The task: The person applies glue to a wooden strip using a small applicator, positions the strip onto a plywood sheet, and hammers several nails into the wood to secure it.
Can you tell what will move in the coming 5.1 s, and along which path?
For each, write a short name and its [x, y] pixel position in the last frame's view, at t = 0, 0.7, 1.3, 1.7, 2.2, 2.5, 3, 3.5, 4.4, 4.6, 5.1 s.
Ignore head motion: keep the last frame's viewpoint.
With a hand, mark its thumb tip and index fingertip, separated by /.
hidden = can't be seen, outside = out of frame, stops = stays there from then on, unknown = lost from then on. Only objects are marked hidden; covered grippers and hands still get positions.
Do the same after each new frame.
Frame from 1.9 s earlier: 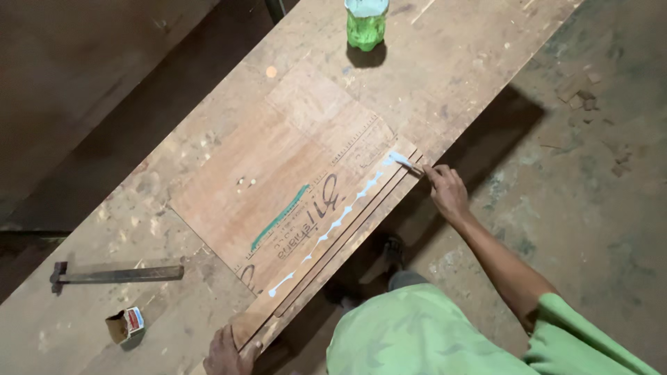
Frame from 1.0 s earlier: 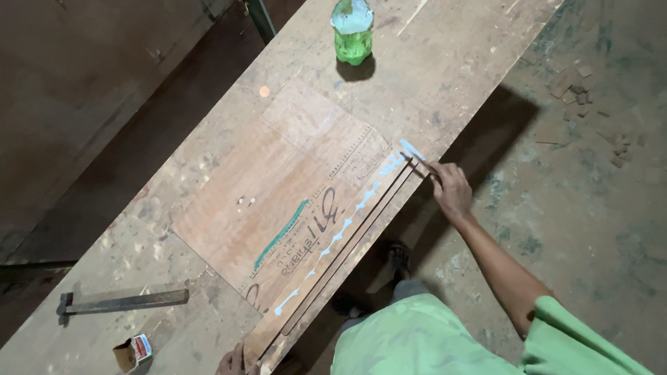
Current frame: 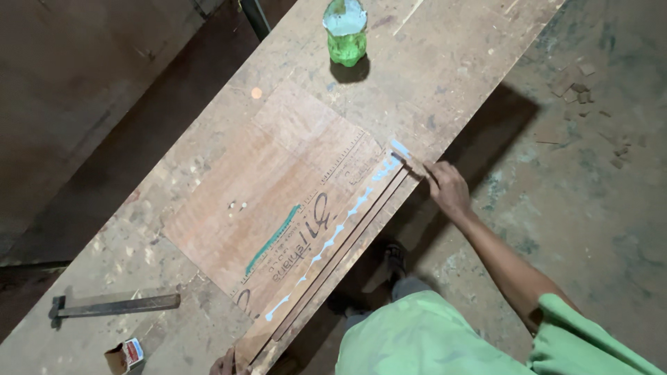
small glue applicator stick: [412, 160] [417, 161] [412, 165] [387, 198] [407, 193] [411, 174] [376, 203] [369, 204] [344, 228] [347, 235] [346, 237]
long wooden strip: [311, 269] [315, 262] [317, 261] [318, 262] [315, 264] [310, 268] [299, 278] [285, 291] [288, 292] [288, 296] [277, 305]
left hand: [266, 353]/[240, 320] [264, 351]/[242, 327] [266, 354]/[245, 331] [267, 354]/[245, 331] [264, 357]/[243, 334] [257, 359]/[237, 337] [249, 366]/[231, 345] [241, 372]/[222, 352] [252, 367]/[233, 346] [255, 364]/[236, 347] [252, 370]/[233, 350]
right hand: [430, 178]/[426, 164] [435, 178]/[430, 164] [428, 182]/[419, 167] [412, 213]/[399, 201] [433, 212]/[414, 194] [427, 191]/[412, 173] [402, 224]/[385, 203] [394, 227]/[378, 208] [372, 244]/[352, 228] [376, 255]/[354, 238] [361, 259]/[357, 245]

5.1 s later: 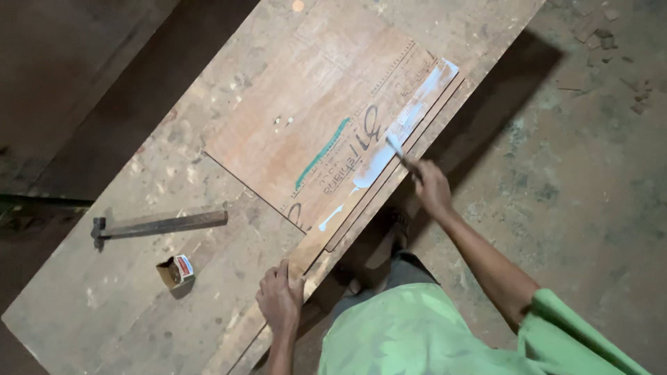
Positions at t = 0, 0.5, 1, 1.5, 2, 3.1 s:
small glue applicator stick: [402, 155] [388, 179] [359, 191] [350, 217] [333, 240] [336, 240]
long wooden strip: [328, 221] [321, 229] [314, 241] [311, 246] stops
right hand: [416, 177]/[413, 163] [413, 199]/[394, 178] [383, 205]/[374, 193] [380, 236]/[361, 218] [365, 251]/[352, 239] [367, 260]/[348, 239]

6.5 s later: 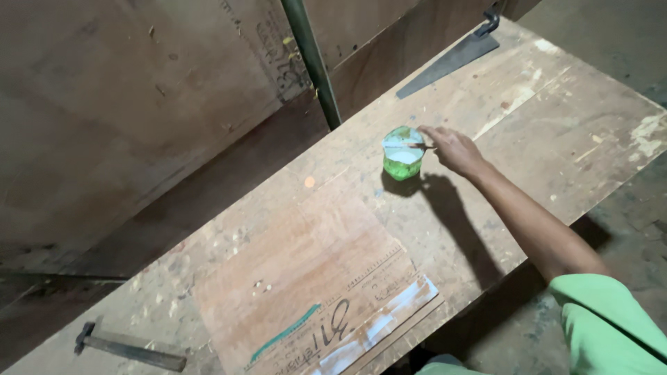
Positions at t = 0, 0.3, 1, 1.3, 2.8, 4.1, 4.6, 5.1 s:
small glue applicator stick: [413, 146] [449, 108] stops
long wooden strip: hidden [291, 349] outside outside outside outside stops
small cardboard nail box: outside outside outside outside outside outside [187, 369] [254, 344]
right hand: [436, 142]/[422, 131] [444, 199]/[440, 182] unknown

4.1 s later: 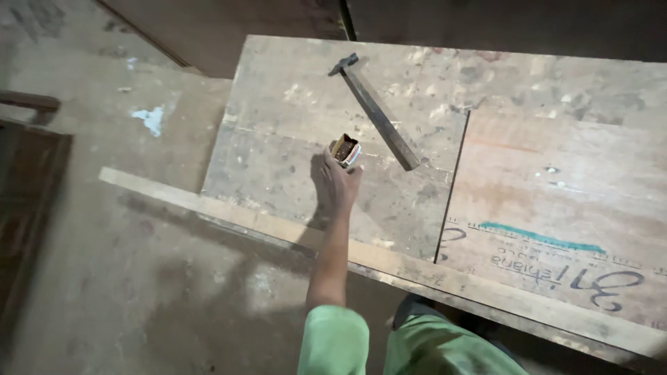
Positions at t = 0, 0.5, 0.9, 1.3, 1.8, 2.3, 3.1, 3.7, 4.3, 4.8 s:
small cardboard nail box: [346, 151] [440, 207] [505, 246] [527, 253] [523, 244] [379, 196] [393, 190] [403, 186] [403, 186] [423, 176]
wooden-handled hammer: [375, 112] [375, 112] [375, 112] [375, 112] [375, 112] [375, 112] [388, 127] outside outside outside
left hand: [359, 168]/[329, 150] [444, 212]/[437, 191] [508, 246]/[519, 223] [536, 258]/[548, 235] [518, 261]/[509, 233] [379, 209]/[365, 186] [411, 172]/[392, 161] [553, 255]/[552, 244] [441, 203]/[431, 186] [425, 188]/[419, 165]

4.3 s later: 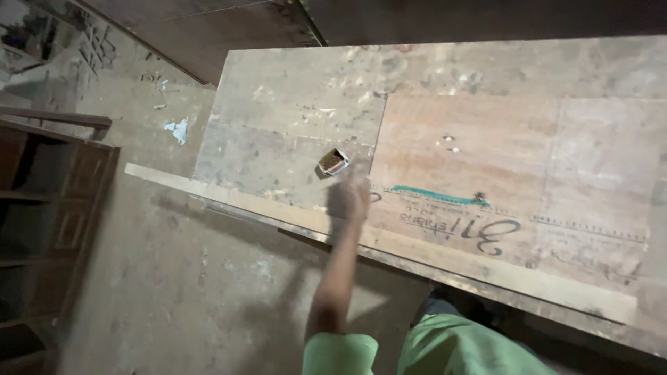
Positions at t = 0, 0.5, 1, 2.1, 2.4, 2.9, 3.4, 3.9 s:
long wooden strip: [360, 234] [360, 234] [360, 234] [375, 234] [373, 236] [372, 232] [372, 245] [383, 251]
small cardboard nail box: [333, 161] [352, 154] [469, 165] [489, 181] stops
left hand: [368, 177]/[359, 163] [357, 165]/[350, 145] [451, 166]/[454, 148] [611, 313]/[614, 309] [608, 312]/[609, 308] [599, 308]/[600, 301] [604, 335]/[619, 307] [598, 329]/[618, 306]

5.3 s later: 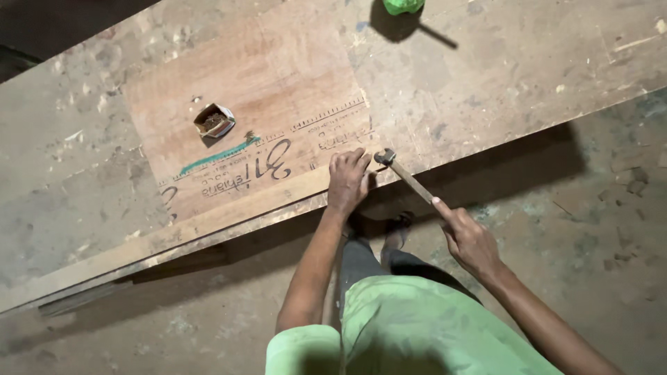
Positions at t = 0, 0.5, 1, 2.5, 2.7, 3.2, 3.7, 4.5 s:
long wooden strip: [198, 226] [199, 226] [203, 228] [198, 230] [185, 238] [162, 245] [162, 245] [120, 250]
wooden-handled hammer: [438, 205] [438, 203] [439, 204] [447, 136] [448, 133] [440, 135] [401, 194] [259, 240]
left hand: [366, 176]/[368, 154] [373, 175]/[370, 153] [370, 175]/[370, 154] [375, 171]/[368, 150] [378, 172]/[370, 147] [225, 147]/[225, 138] [229, 146]/[229, 141] [140, 244]/[138, 241]
right hand: [442, 224]/[435, 194] [447, 224]/[440, 195] [446, 225]/[440, 197] [407, 183]/[400, 161] [419, 162]/[421, 138] [433, 157]/[450, 142] [380, 205]/[388, 205] [248, 266]/[262, 259]

